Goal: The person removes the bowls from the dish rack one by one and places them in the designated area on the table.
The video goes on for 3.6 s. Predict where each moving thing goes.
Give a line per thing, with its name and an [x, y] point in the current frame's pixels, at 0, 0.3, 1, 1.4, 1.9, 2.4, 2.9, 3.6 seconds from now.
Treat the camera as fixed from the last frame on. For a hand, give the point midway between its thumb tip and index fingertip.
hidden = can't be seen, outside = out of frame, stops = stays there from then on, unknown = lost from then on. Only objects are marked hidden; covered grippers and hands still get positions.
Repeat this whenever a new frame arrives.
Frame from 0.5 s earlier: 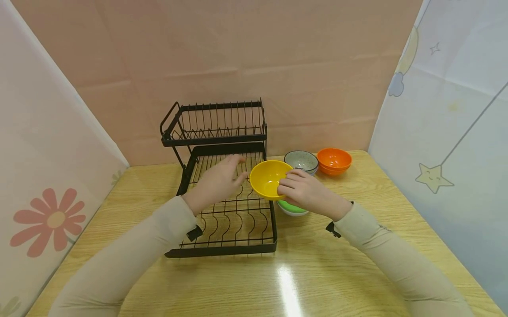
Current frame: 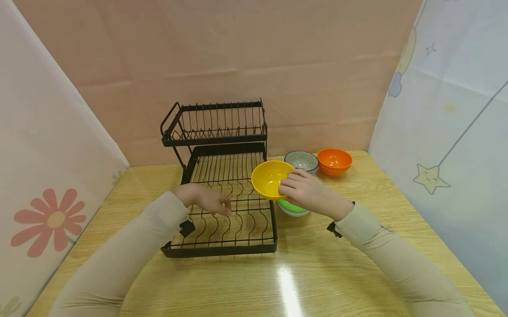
yellow bowl: [273, 180] [279, 175] [329, 166] [332, 181] [330, 189] [330, 191] [331, 190] [334, 189]
right hand: [286, 197] [292, 191] [335, 176] [342, 187] [339, 194] [336, 195] [336, 201] [332, 207]

